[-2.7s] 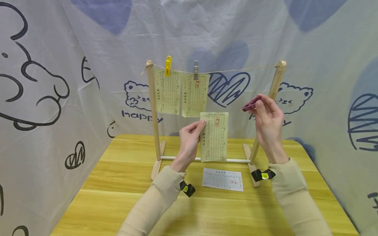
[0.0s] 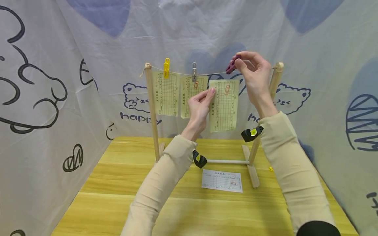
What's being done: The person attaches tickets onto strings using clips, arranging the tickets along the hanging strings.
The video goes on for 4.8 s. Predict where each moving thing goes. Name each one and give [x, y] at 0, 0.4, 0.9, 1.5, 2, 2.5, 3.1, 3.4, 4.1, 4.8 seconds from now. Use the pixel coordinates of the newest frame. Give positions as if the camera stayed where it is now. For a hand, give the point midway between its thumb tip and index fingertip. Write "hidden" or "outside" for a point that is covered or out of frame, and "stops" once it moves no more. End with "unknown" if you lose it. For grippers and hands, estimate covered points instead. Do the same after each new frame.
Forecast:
maroon clip: [232, 65] [230, 64] [228, 65] [226, 67] [225, 69] stops
right hand: [232, 61] [229, 58] [226, 58] [222, 59] [220, 62] [219, 63] [218, 65] stops

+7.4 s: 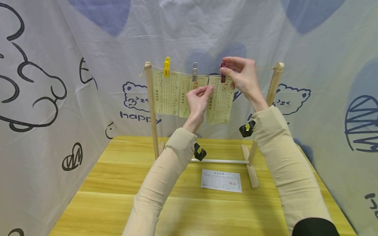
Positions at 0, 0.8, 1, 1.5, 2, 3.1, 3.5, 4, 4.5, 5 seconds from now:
white paper ticket: [221, 181] [221, 181] [221, 181] [221, 181] [221, 181] [188, 185] [188, 186] [188, 185] [182, 185] [181, 185]
left hand: [210, 88] [206, 94] [201, 101] [201, 138] [214, 164] [180, 175] [191, 169] [197, 173] [190, 173] [192, 175]
right hand: [219, 67] [222, 68] [229, 74] [248, 131] [257, 162] [255, 167] stops

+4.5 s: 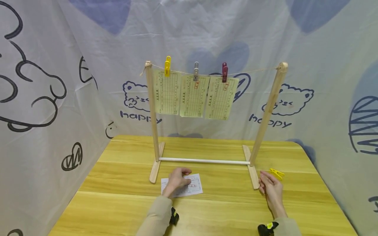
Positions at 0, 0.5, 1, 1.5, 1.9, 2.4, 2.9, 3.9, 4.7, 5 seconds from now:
right hand: [255, 169] [255, 169] [254, 169] [254, 169] [255, 169] [271, 169] [274, 173] [268, 174] stops

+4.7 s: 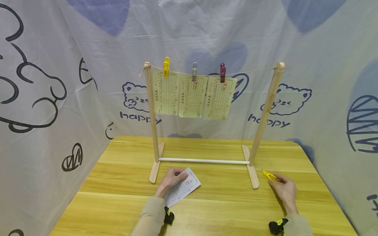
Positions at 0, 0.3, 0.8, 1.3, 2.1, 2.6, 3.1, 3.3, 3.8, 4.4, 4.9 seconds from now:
white paper ticket: [180, 187] [180, 187] [180, 187] [181, 187] [186, 184] [193, 177] [202, 169] [207, 168] [218, 159] [227, 152] [231, 149]
yellow clip: [270, 176] [269, 176] [269, 175] [270, 172] [273, 168] [273, 159] [273, 152] [273, 147] [272, 138] [273, 126] [274, 117]
left hand: [186, 173] [185, 173] [185, 173] [186, 172] [190, 167] [193, 160] [199, 154] [203, 152] [212, 144] [220, 135] [222, 126]
right hand: [266, 175] [266, 175] [266, 174] [269, 170] [274, 159] [274, 154] [274, 146] [273, 142] [272, 133] [273, 121] [275, 112]

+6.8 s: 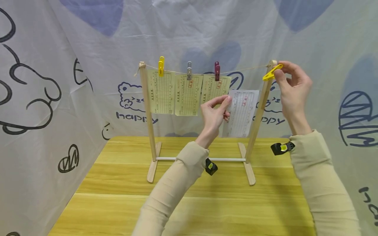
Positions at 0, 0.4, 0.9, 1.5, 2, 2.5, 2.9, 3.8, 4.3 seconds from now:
white paper ticket: [240, 113] [245, 107] [246, 103] [246, 100] stops
yellow clip: [272, 73] [270, 65] [266, 59] [258, 60] [255, 61] [253, 64] [253, 67] [251, 69] [251, 70]
left hand: [227, 98] [231, 93] [232, 87] [232, 85] stops
right hand: [270, 69] [266, 61] [262, 55] [253, 53] [250, 54] [248, 57] [246, 59] [243, 61] [243, 62]

